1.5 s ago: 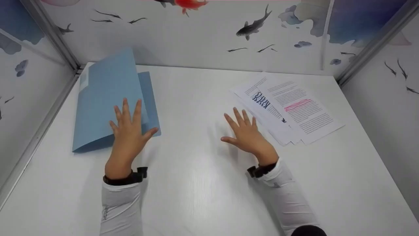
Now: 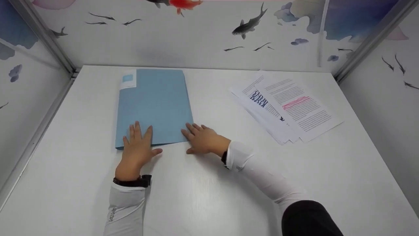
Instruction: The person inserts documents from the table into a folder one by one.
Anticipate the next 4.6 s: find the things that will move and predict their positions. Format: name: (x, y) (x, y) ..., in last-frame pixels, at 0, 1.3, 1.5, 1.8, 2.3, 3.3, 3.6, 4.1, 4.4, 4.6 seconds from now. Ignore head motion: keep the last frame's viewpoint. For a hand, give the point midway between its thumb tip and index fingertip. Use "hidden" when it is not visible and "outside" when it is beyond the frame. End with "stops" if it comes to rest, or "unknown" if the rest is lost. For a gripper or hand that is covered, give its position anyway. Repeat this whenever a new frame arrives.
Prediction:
blue folder with metal clip: (155, 107) (213, 127) (206, 130) (201, 133) (186, 131) (174, 130) (172, 134) (175, 141) stops
left hand: (161, 140) (197, 154) (185, 153) (174, 151) (153, 147) (153, 148) (158, 155) (172, 156) (185, 153) (186, 153)
right hand: (188, 142) (256, 156) (249, 156) (239, 157) unknown

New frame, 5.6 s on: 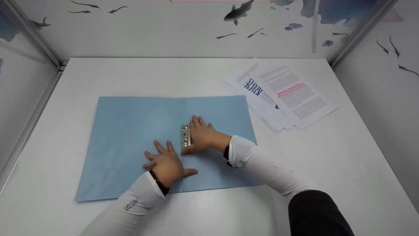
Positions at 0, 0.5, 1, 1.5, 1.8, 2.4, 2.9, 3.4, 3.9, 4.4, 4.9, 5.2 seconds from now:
right hand: (189, 136) (188, 136) (190, 135) (187, 129) (183, 135) (184, 142) (186, 123) (186, 119) (189, 114) (188, 115) (230, 95) (295, 85)

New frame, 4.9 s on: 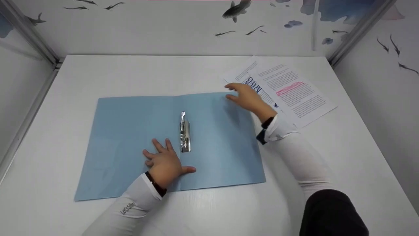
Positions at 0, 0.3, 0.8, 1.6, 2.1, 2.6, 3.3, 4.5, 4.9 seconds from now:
blue folder with metal clip: (174, 140) (171, 139) (166, 137) (159, 134) stops
sheet with pink highlighting: (292, 92) (292, 92) (292, 93) (285, 91) (285, 92) (254, 88) (209, 117) (206, 122) (206, 122)
left hand: (184, 155) (181, 153) (178, 150) (170, 144) stops
right hand: (229, 93) (295, 83) (322, 101) (325, 108) (325, 108) (294, 115) (249, 135) (244, 136) (251, 128)

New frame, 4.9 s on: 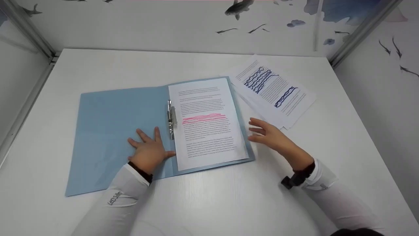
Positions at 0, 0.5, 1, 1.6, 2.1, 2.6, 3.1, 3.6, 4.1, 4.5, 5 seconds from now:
sheet with two blue scribbled sections: (272, 88) (272, 88) (272, 89) (278, 93) (281, 97) (281, 97) (280, 99) (279, 100) (279, 101) (278, 103) (286, 89)
right hand: (251, 128) (287, 95) (287, 96) (282, 110) (303, 105) (315, 107) (313, 110) (312, 112) (313, 113) (318, 111) (326, 102)

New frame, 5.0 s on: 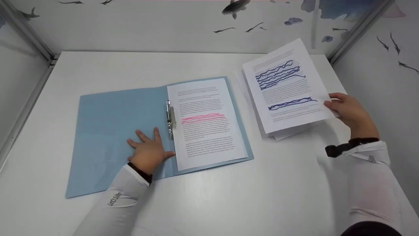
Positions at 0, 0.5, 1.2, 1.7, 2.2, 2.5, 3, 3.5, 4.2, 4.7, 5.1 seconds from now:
sheet with two blue scribbled sections: (284, 87) (267, 77) (237, 102) (229, 109) stops
left hand: (169, 141) (169, 141) (190, 135) unknown
right hand: (325, 100) (302, 103) (271, 122) (261, 125) (260, 126) (261, 125) (271, 117) (309, 90) (338, 99) (331, 102) (331, 105)

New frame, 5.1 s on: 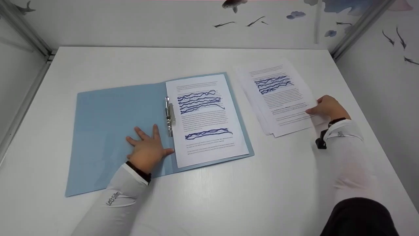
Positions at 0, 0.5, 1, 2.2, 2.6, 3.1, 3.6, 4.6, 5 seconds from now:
sheet with one blue scribbled section: (281, 96) (283, 96) (281, 91) (237, 81) (238, 83) (225, 94) (225, 94) (223, 97) (223, 97)
right hand: (314, 109) (322, 107) (322, 104) (278, 103) (276, 105) (264, 112) (264, 111) (262, 107) (267, 99)

